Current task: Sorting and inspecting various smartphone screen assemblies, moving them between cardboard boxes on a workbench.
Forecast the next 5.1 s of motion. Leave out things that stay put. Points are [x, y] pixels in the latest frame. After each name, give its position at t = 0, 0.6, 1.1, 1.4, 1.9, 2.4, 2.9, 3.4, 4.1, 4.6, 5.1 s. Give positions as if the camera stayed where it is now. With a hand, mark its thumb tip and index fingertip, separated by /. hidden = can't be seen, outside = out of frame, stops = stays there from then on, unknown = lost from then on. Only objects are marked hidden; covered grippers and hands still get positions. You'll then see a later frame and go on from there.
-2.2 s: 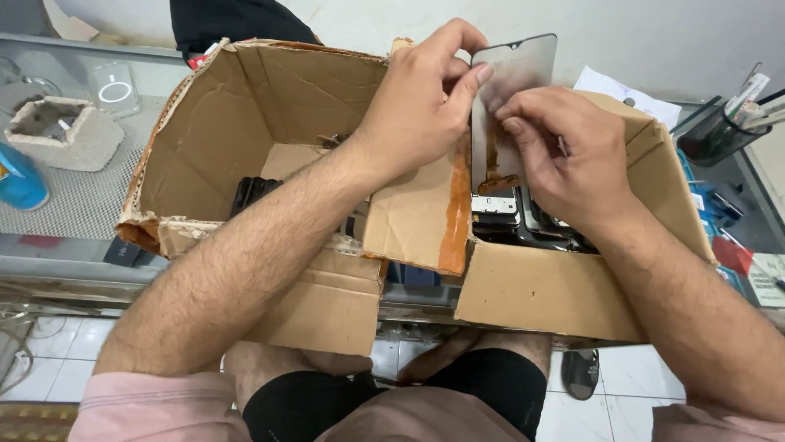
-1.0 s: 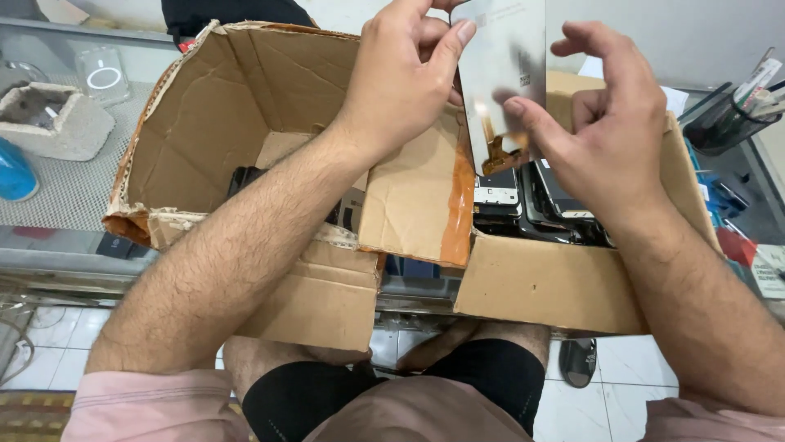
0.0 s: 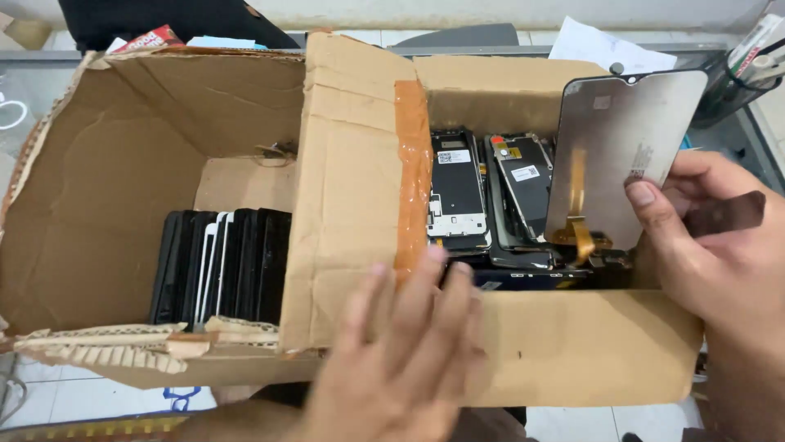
silver-backed phone screen with short orange flex cable: [617, 162] [623, 176] [516, 290] [494, 282] hidden hidden hidden hidden hidden hidden hidden
flat metal pry tool: [724, 215] [652, 277] [605, 318] [546, 288] [523, 252] hidden hidden hidden hidden hidden hidden
left hand: [486, 347]/[479, 300] [494, 295]/[488, 310] [494, 293]/[490, 301] [481, 317]/[492, 290] [297, 328]/[260, 325] [178, 304]/[170, 311] [184, 302]/[183, 289] [272, 254]/[278, 224] [278, 253]/[273, 195] [273, 220]/[278, 210] [265, 242]/[239, 224]
right hand: [637, 188]/[641, 169] [643, 203]/[639, 182] [584, 301]/[544, 286] [554, 276]/[530, 290] [522, 279]/[545, 279] [551, 267]/[558, 262] [598, 253]/[601, 256] [546, 254]/[564, 262] stops

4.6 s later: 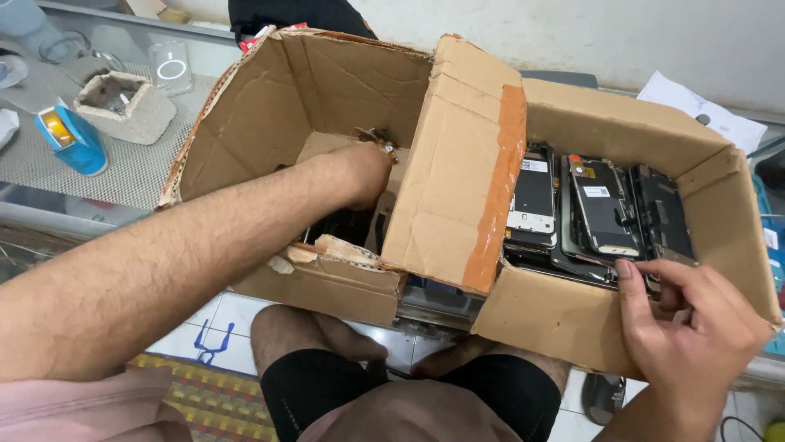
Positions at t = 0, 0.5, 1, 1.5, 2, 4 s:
black phone screen with white barcode label: hidden [361, 214] [332, 110] [482, 58] [571, 96] [581, 104]
flat metal pry tool: hidden hidden hidden [746, 196] [700, 116] [689, 153]
left hand: [369, 191]/[372, 186] [366, 203]/[350, 183] [295, 76]/[291, 62] [415, 60]/[417, 32] [482, 189]/[513, 148] [579, 86]/[507, 72]
right hand: [624, 255]/[641, 270] [624, 252]/[642, 264] [622, 262]/[634, 266] [640, 177]/[610, 188] [597, 131]/[619, 148] [597, 147]/[582, 116]

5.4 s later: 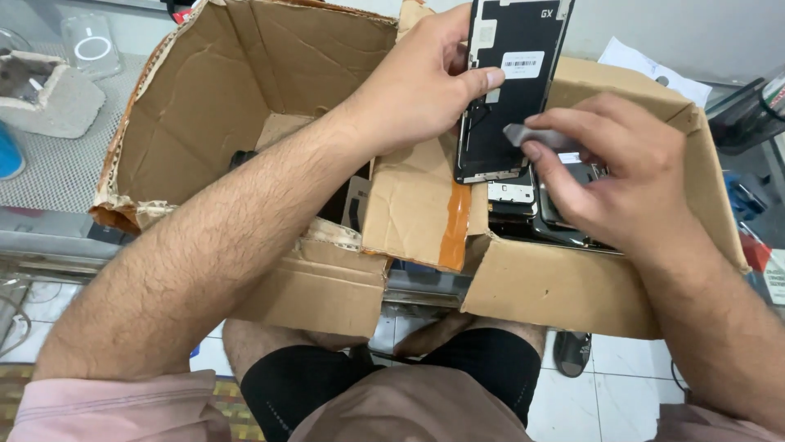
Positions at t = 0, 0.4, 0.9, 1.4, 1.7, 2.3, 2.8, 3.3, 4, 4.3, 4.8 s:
black phone screen with white barcode label: [509, 83] [507, 84] [511, 89] [505, 97] [509, 97] [509, 99] [506, 100] [508, 96] [511, 94] stops
flat metal pry tool: [540, 138] [554, 134] [534, 153] [517, 168] [525, 168] [523, 172] [520, 172] [522, 170] [551, 172] [562, 172] [583, 173]
left hand: [503, 74]/[518, 46] [499, 67]/[510, 44] [500, 69]/[518, 29] [502, 73]/[507, 66] [505, 74]/[522, 59] [504, 75]/[518, 65] [504, 76]/[515, 72] [506, 75]/[527, 49] [507, 74]/[525, 45] [509, 74]/[528, 46] [498, 72]/[515, 55]
right hand: [530, 138]/[533, 126] [547, 132]/[553, 120] [538, 153]/[527, 151] [537, 158]/[516, 161] [539, 157]/[523, 158] [534, 156]/[521, 159] [535, 154]/[517, 163] [526, 160]/[523, 159] [551, 149]/[565, 112] [522, 161]/[521, 150] [530, 152]/[550, 118]

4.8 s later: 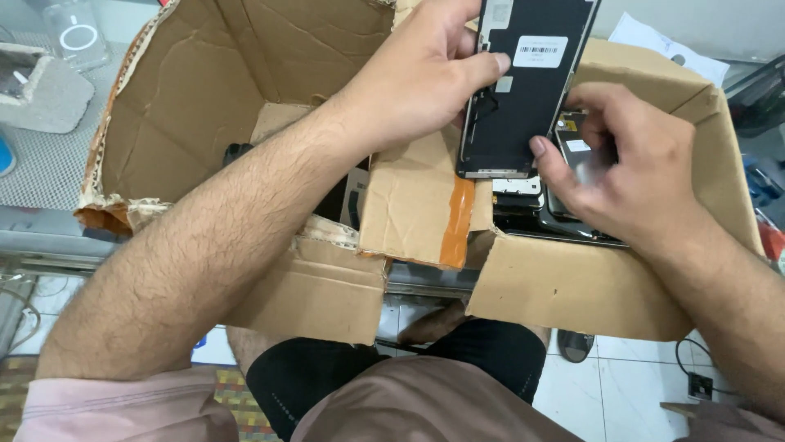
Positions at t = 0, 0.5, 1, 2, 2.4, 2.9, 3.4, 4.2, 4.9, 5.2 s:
black phone screen with white barcode label: [525, 81] [529, 75] [527, 70] [605, 212] [557, 235] [544, 237] hidden hidden hidden hidden
flat metal pry tool: [595, 166] [547, 190] [603, 152] [730, 237] [613, 231] [606, 228] [607, 200] hidden hidden hidden
left hand: [504, 59]/[523, 39] [508, 58]/[532, 28] [512, 47]/[533, 27] [423, 206]/[420, 145] [421, 203]/[419, 142] [420, 205]/[419, 143] [375, 205]/[377, 154] [234, 207]/[216, 211] [236, 196]/[220, 194] [285, 176]/[272, 180]
right hand: [539, 144]/[560, 107] [503, 167]/[519, 96] [557, 112]/[589, 62] [668, 224]/[650, 205] [606, 237]/[579, 239] [598, 245]/[622, 251] [576, 221]/[584, 202] unknown

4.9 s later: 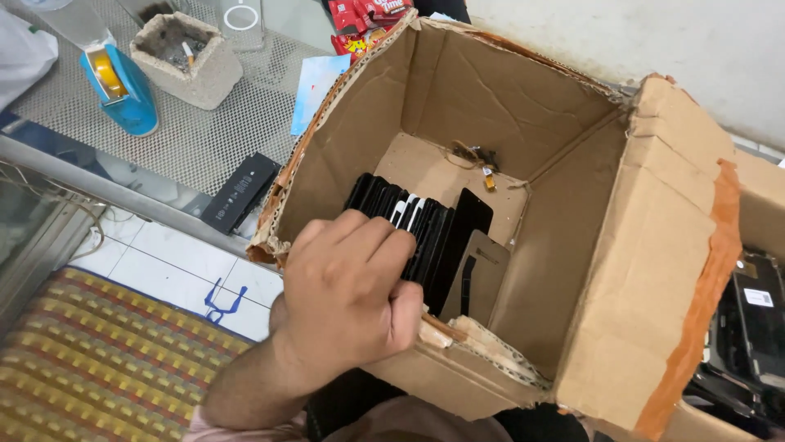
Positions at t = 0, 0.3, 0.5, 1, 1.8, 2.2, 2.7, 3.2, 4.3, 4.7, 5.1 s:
silver-backed phone screen with long orange flex cable: [461, 239] [461, 239] [470, 239] [504, 239] [677, 237] hidden outside outside outside outside outside
flat metal pry tool: hidden hidden outside outside outside outside outside outside outside outside [780, 379]
left hand: [391, 280]/[381, 280] [441, 267]/[419, 259] [500, 210]/[484, 210] [482, 215]/[463, 194] [622, 127]/[632, 97] outside outside outside [748, 345]/[766, 342] [673, 330]/[675, 333] [654, 330]/[646, 287]

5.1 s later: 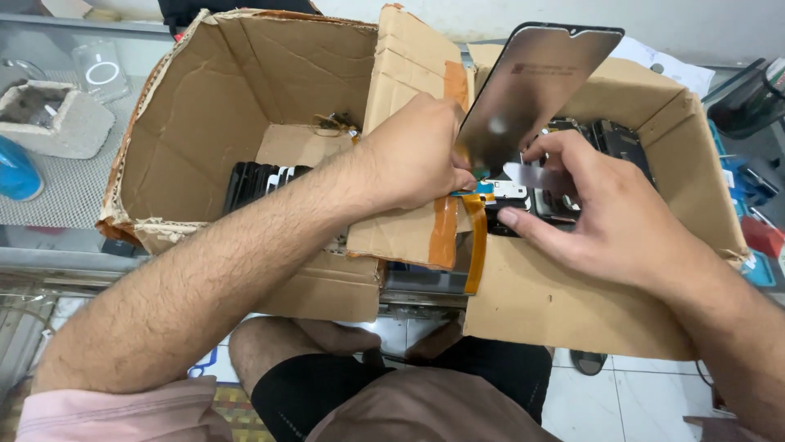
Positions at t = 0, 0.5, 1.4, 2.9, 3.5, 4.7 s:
silver-backed phone screen with long orange flex cable: [530, 98] [542, 97] [550, 95] [557, 87] stops
flat metal pry tool: [540, 178] [528, 196] [514, 210] [510, 226] [506, 225] [510, 220]
right hand: [509, 215]/[529, 162] [519, 222]/[514, 179] [502, 219]/[493, 197] [490, 212]/[482, 198] stops

